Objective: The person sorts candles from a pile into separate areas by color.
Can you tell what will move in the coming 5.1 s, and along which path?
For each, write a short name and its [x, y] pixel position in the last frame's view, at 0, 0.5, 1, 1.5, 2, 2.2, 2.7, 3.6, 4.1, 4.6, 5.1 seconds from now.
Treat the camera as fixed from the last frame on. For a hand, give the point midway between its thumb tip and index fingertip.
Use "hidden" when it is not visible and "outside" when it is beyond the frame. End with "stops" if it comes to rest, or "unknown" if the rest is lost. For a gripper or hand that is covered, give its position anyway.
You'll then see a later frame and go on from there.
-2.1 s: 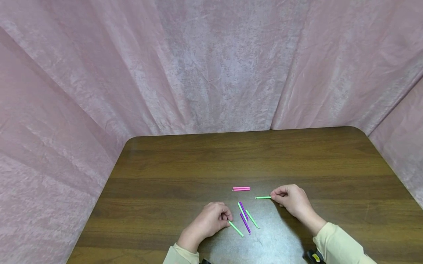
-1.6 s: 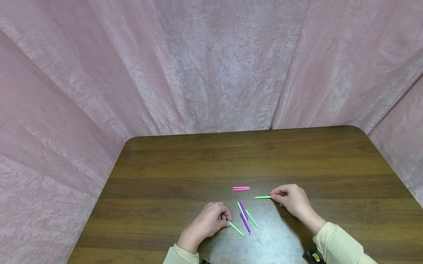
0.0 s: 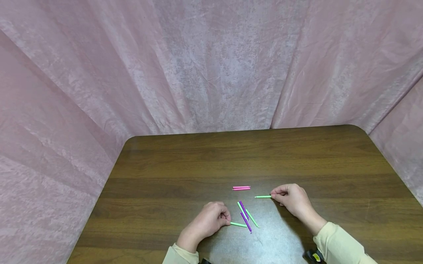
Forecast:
green candle: [237, 224] [238, 222] [239, 219] [241, 215] [242, 213] [243, 211] [246, 210] [250, 206] [253, 204] [256, 202] [258, 202]
left hand: [227, 221] [227, 219] [229, 218] [231, 214] [232, 211] [232, 211] [235, 209] [239, 205] [243, 203] [246, 201] [248, 201]
right hand: [269, 196] [269, 196] [269, 197] [267, 201] [265, 205] [263, 208] [260, 212] [253, 220] stops

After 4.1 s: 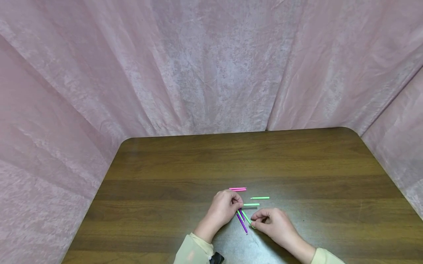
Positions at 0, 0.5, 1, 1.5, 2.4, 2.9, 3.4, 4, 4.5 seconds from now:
green candle: [250, 205] [253, 204] [255, 203] [257, 202] [261, 200] stops
left hand: [239, 204] [243, 202] [245, 202] [247, 201] [251, 199] stops
right hand: [249, 221] [248, 221] [249, 222] [249, 223] [250, 225] [250, 225] [253, 224] [256, 224] [257, 223]

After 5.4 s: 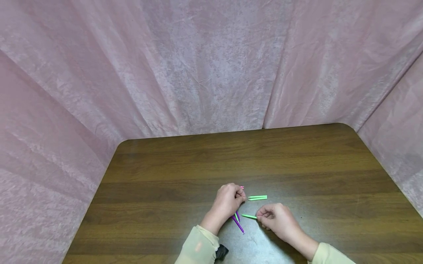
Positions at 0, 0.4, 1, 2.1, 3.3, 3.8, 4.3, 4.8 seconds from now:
green candle: [251, 216] [251, 213] [253, 212] [256, 206] [259, 202] stops
left hand: [242, 198] [239, 201] [236, 204] [232, 211] [231, 215] stops
right hand: [256, 219] [256, 214] [258, 210] [261, 204] [263, 200] stops

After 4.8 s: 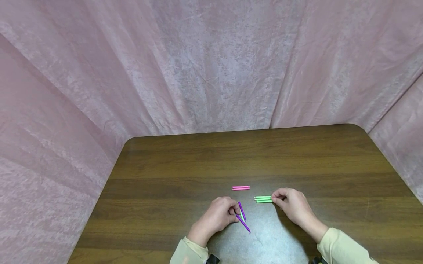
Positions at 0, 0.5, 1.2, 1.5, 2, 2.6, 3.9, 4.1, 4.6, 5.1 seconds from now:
purple candle: [243, 224] [243, 224] [243, 225] [244, 225] [244, 225] [241, 215] [224, 200] stops
left hand: [236, 217] [235, 217] [234, 219] [234, 220] [234, 221] [231, 212] [213, 200] [212, 199] unknown
right hand: [270, 199] [270, 199] [269, 200] [267, 202] [263, 207] [261, 209] [250, 214] [248, 214] [245, 215] [244, 215]

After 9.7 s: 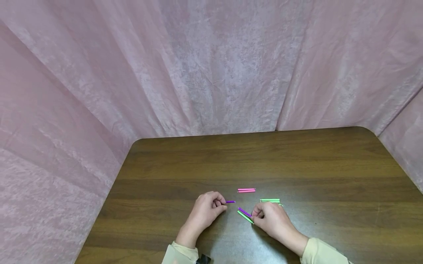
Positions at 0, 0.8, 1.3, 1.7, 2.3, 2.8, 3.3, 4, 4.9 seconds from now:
purple candle: [246, 213] [246, 212] [243, 210] [240, 209] [234, 207] [231, 205] [228, 204] stops
left hand: [223, 205] [224, 207] [224, 209] [225, 210] [227, 212] [228, 215] [229, 217] stops
right hand: [252, 218] [251, 216] [247, 212] [244, 210] [239, 206] [236, 204] [233, 204] stops

